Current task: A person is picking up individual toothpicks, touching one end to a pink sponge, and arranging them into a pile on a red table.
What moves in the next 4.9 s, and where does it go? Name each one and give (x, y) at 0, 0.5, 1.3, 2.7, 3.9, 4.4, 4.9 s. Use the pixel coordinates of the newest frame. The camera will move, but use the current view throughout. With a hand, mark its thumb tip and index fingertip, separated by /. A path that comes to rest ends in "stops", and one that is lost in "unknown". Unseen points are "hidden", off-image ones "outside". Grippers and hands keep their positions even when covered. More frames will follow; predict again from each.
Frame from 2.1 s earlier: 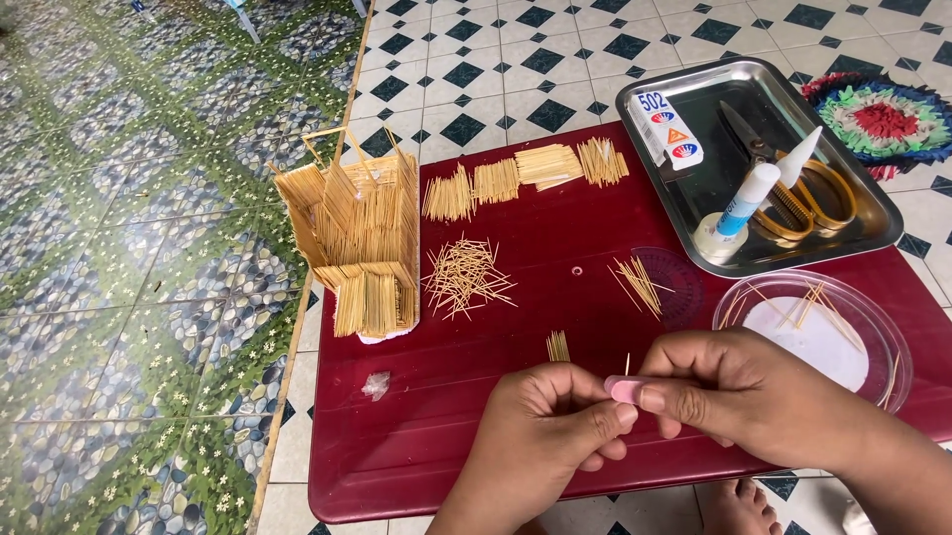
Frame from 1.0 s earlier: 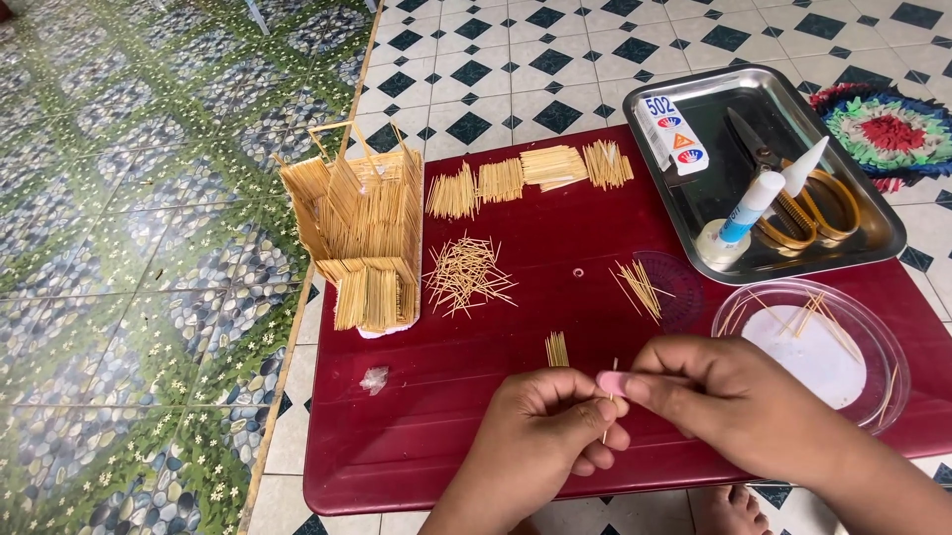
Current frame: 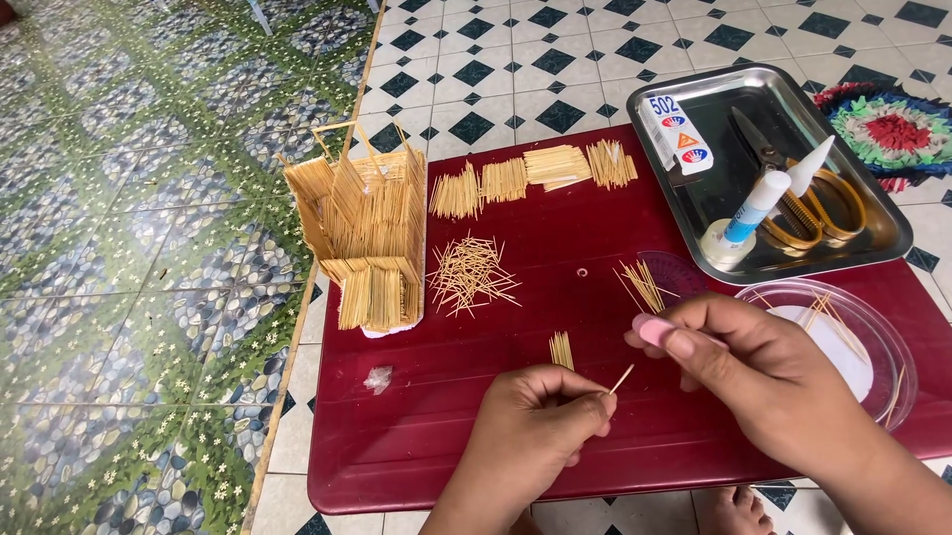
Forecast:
pink sanding sponge file: (657, 331) (621, 371) (641, 337) (665, 394) (679, 401) (754, 331) (812, 358)
wooden toothpick: (610, 394) (581, 368) (622, 402) (617, 397) (572, 358) hidden hidden
left hand: (612, 404)/(616, 407) (586, 367)/(591, 375) (629, 401)/(630, 410) (625, 395)/(627, 404) (561, 358)/(569, 359) (466, 320)/(479, 300) (515, 334)/(530, 312)
right hand: (671, 336)/(644, 343) (637, 380)/(616, 394) (650, 346)/(647, 373) (620, 453)/(615, 357) (626, 419)/(621, 367) (717, 341)/(697, 312) (781, 395)/(833, 395)

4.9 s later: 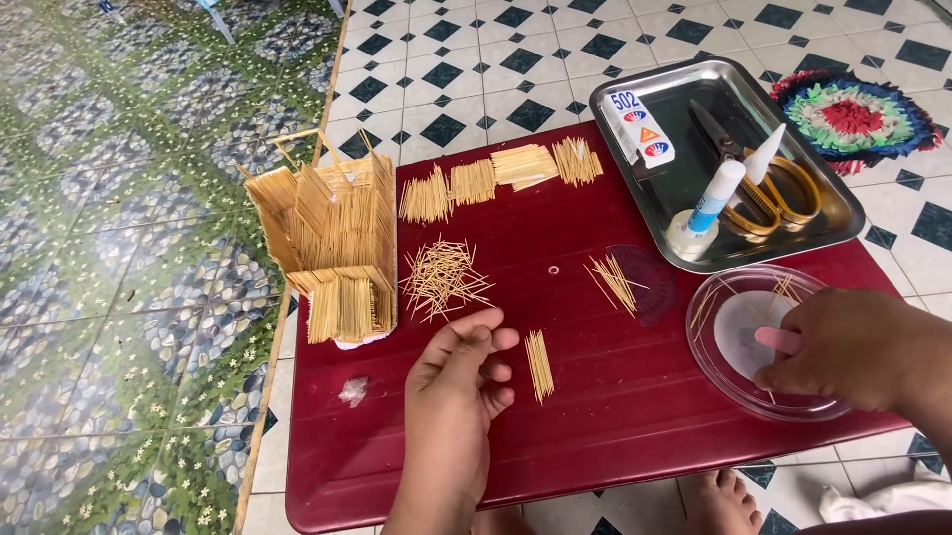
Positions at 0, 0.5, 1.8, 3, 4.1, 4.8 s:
pink sanding sponge file: (776, 339) (750, 331) (836, 321) (853, 289) (760, 287) (645, 355)
left hand: (486, 334)/(500, 311) (501, 337)/(522, 320) (506, 336)/(523, 324) (512, 336)/(532, 330) (523, 340)/(541, 333) (608, 390)/(601, 364)
right hand: (749, 377)/(797, 373) (741, 347)/(777, 376) (816, 368)/(838, 365) (829, 331)/(835, 324) (748, 303)/(753, 308) (608, 370)/(622, 405)

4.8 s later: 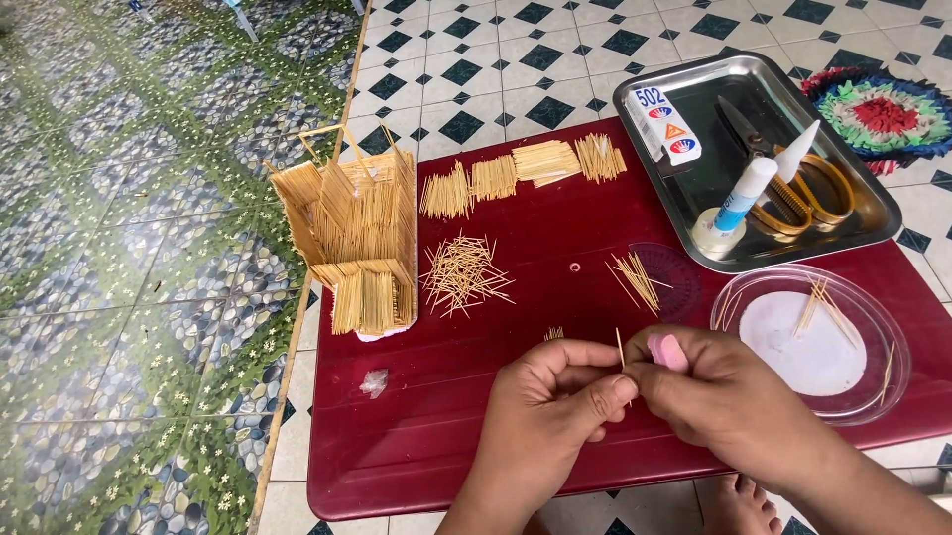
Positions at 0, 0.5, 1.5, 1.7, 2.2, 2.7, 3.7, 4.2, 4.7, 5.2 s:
pink sanding sponge file: (668, 352) (630, 363) (634, 348) (646, 325) (624, 384) (643, 337) (662, 332) (658, 384) stops
wooden toothpick: (623, 366) (602, 363) (605, 379) (604, 375) (583, 366) (620, 392) (609, 393) (608, 383) stops
left hand: (630, 386)/(623, 360) (611, 376)/(613, 369) (606, 381)/(621, 386) (603, 381)/(615, 384) (592, 366)/(597, 374) (631, 394)/(632, 397) (616, 388)/(628, 393) (614, 381)/(624, 385) (622, 385)/(628, 389) (620, 385)/(625, 394)
right hand: (630, 366)/(644, 402) (636, 377)/(620, 395) (637, 360)/(634, 393) (643, 346)/(628, 333) (633, 393)/(608, 403) (642, 346)/(635, 378) (657, 344)/(647, 359) (615, 458)/(607, 332) (614, 448)/(609, 340) (620, 447)/(610, 339)

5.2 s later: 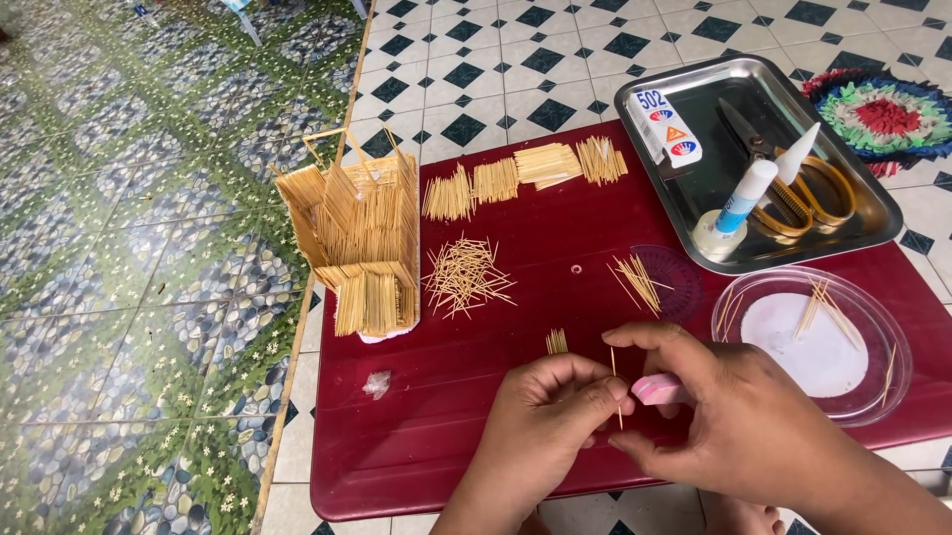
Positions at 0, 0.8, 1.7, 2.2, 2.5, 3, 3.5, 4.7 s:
pink sanding sponge file: (657, 388) (656, 388) (657, 390) (653, 391) (654, 390) (655, 390) (665, 385) (847, 256)
left hand: (623, 385)/(628, 395) (625, 389)/(629, 402) (632, 393)/(631, 394) (624, 387)/(637, 402) (624, 387)/(635, 401) (632, 390)/(626, 397) (617, 387)/(623, 395) (573, 355)/(585, 342)
right hand: (623, 447)/(613, 340) (626, 446)/(614, 350) (624, 445)/(612, 349) (623, 445)/(611, 348) (625, 444)/(612, 349) (622, 445)/(613, 349) (628, 448)/(613, 347) (804, 276)/(837, 293)

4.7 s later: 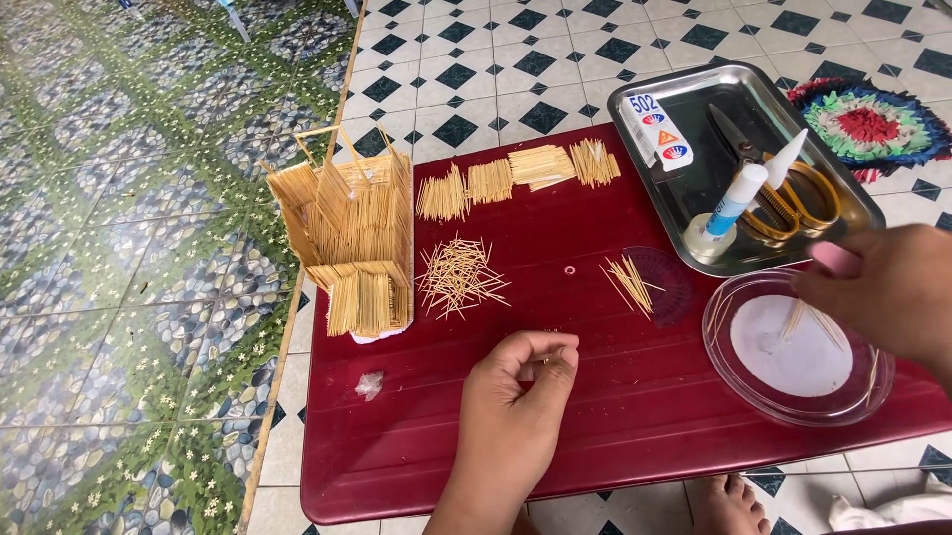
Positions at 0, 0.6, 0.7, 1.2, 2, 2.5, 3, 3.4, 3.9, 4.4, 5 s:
pink sanding sponge file: (835, 259) (807, 287) (807, 281) (663, 349) (624, 372) (645, 321) (636, 329) (615, 382) (638, 339) (629, 344) (663, 361)
wooden toothpick: hidden hidden hidden (627, 379) (613, 382) (605, 381) (603, 378) (587, 370) (615, 392) (608, 392) (604, 384)
left hand: (570, 355)/(581, 343) (575, 359)/(586, 348) (574, 358)/(587, 348) (638, 396)/(630, 364) (616, 391)/(623, 394) (605, 385)/(619, 389) (609, 383)/(609, 387) (592, 369)/(600, 376) (620, 395)/(628, 397) (607, 388)/(626, 395) (605, 379)/(621, 381)
right hand: (793, 278)/(824, 295) (789, 310)/(828, 339) (783, 302)/(818, 327) (626, 376)/(628, 396) (638, 379)/(631, 407) (642, 326)/(674, 376) (642, 339)/(618, 358) (626, 388)/(620, 419) (646, 347)/(649, 387) (633, 355)/(632, 385) (626, 433)/(619, 344)

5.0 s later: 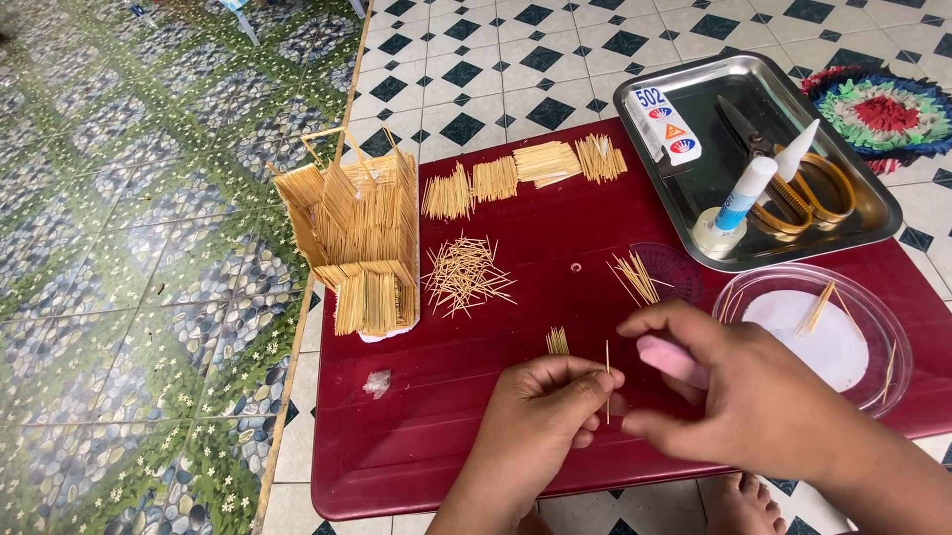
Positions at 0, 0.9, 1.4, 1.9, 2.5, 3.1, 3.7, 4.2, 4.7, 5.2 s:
pink sanding sponge file: (669, 358) (656, 377) (656, 377) (660, 374) (671, 379) (733, 306) (825, 287) (821, 284) (661, 371) (634, 365)
left hand: (609, 377)/(625, 379) (624, 383)/(632, 389) (623, 386)/(622, 395) (620, 383)/(618, 393) (615, 378)/(616, 386) (469, 314)/(466, 299) (519, 327)/(532, 310) (523, 332)/(540, 313) (633, 382)/(635, 372) (622, 387)/(621, 378)
right hand: (631, 431)/(624, 341) (616, 443)/(607, 344) (616, 444)/(611, 346) (627, 431)/(619, 348) (625, 402)/(646, 367) (702, 330)/(697, 296) (793, 311)/(848, 339) (794, 300)/(840, 333) (633, 399)/(651, 415) (643, 376)/(623, 392)

